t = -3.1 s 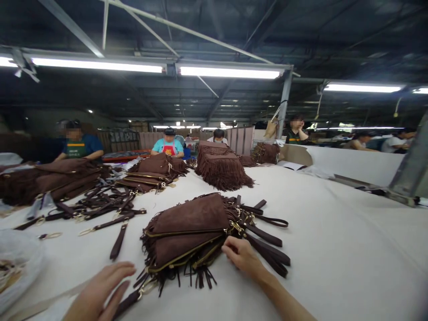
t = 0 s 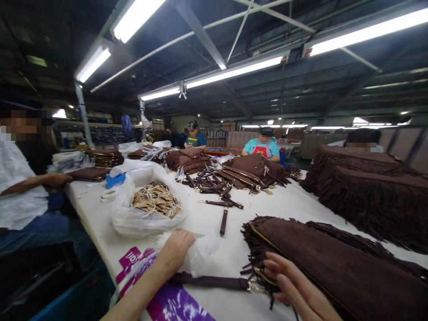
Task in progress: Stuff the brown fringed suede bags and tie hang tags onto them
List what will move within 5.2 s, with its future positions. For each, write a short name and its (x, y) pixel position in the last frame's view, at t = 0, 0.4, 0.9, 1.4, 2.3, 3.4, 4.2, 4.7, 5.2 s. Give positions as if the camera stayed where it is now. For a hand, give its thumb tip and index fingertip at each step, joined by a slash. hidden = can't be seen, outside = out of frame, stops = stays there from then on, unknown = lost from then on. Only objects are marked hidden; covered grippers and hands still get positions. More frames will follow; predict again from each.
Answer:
translucent white plastic strip: (199, 251) (175, 255) (208, 239) (215, 239) (230, 250) (223, 250) (230, 249) (222, 247) (221, 253)
left hand: (188, 243)/(194, 246) (211, 254)/(214, 250) (195, 236)/(204, 235) (202, 240)/(202, 241) (202, 232)/(208, 221) (222, 230)/(219, 233) (221, 252)/(222, 249) (216, 258)/(216, 266) (201, 260)/(211, 240)

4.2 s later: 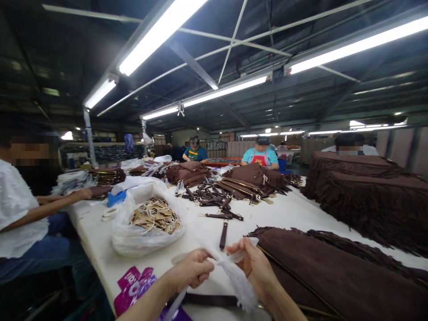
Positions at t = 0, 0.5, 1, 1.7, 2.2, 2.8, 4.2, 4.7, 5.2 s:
translucent white plastic strip: (225, 261) (217, 260) (218, 268) (212, 264) (204, 260) stops
left hand: (217, 265)/(219, 263) (213, 273)/(214, 282) (199, 276)/(209, 254) (193, 268)/(196, 274) (165, 221)/(170, 221) (158, 220)/(161, 222) outside outside outside
right hand: (241, 236)/(239, 247) (238, 234)/(239, 247) (227, 255)/(220, 236) (238, 267)/(234, 270) (236, 266)/(235, 273) (236, 267)/(235, 273) outside unknown

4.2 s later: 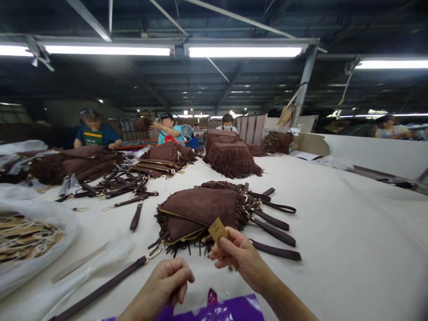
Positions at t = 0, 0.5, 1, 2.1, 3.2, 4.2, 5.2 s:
kraft hang tag with string: (218, 231) (248, 270) (258, 288) (257, 277) hidden hidden hidden
left hand: (193, 266)/(189, 282) (218, 299)/(218, 314) (240, 264)/(241, 280) (239, 238)/(234, 239) (231, 242)/(236, 248) (236, 238)/(239, 242) (244, 238)/(242, 241)
right hand: (219, 237)/(217, 242) (265, 265)/(262, 260) (243, 259)/(247, 271) (247, 237)/(248, 247) (241, 230)/(244, 242) (239, 232)/(241, 243) (234, 234)/(234, 242)

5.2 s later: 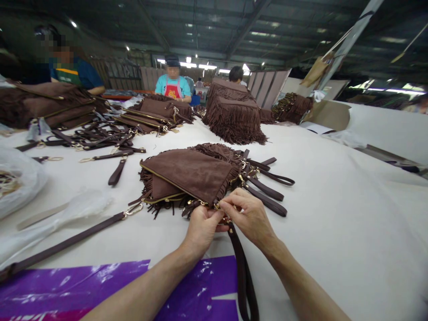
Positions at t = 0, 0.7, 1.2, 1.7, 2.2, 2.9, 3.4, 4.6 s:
left hand: (234, 207)/(230, 209) (221, 206)/(223, 214) (209, 200)/(207, 217) (215, 199)/(215, 213) (213, 203)/(216, 211) (215, 198)/(213, 202) (214, 205)/(218, 210) (215, 201)/(218, 203)
right hand: (223, 202)/(221, 209) (221, 202)/(217, 205) (225, 202)/(218, 198) (217, 203)/(215, 212) (224, 196)/(220, 199) (215, 205)/(210, 203) (220, 200)/(220, 209) (218, 203)/(218, 208)

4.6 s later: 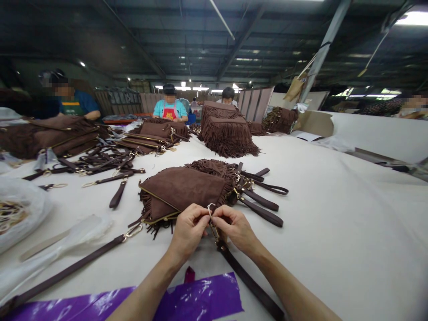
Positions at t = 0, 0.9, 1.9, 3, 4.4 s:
brown fringed suede bag: (187, 188) (187, 188) (187, 188) (187, 188) (196, 191)
kraft hang tag with string: hidden hidden hidden (212, 206) (278, 209)
left hand: (210, 217)/(214, 218) (207, 210)/(206, 213) (204, 218)/(206, 219) (198, 213)/(195, 213) (141, 222)/(156, 201)
right hand: (213, 218)/(214, 224) (209, 216)/(207, 224) (213, 215)/(213, 220) (221, 209)/(209, 202) (268, 204)/(260, 210)

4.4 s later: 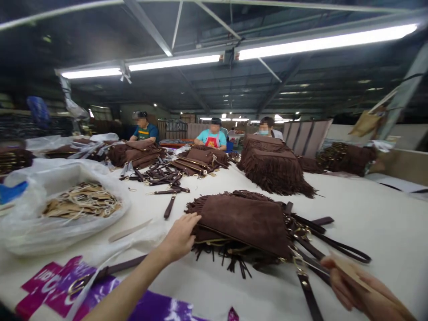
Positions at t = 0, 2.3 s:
brown fringed suede bag: (241, 221) (224, 222)
left hand: (189, 236)/(203, 221) (137, 244)/(147, 240)
right hand: (334, 261)/(322, 267) (187, 249)/(186, 254)

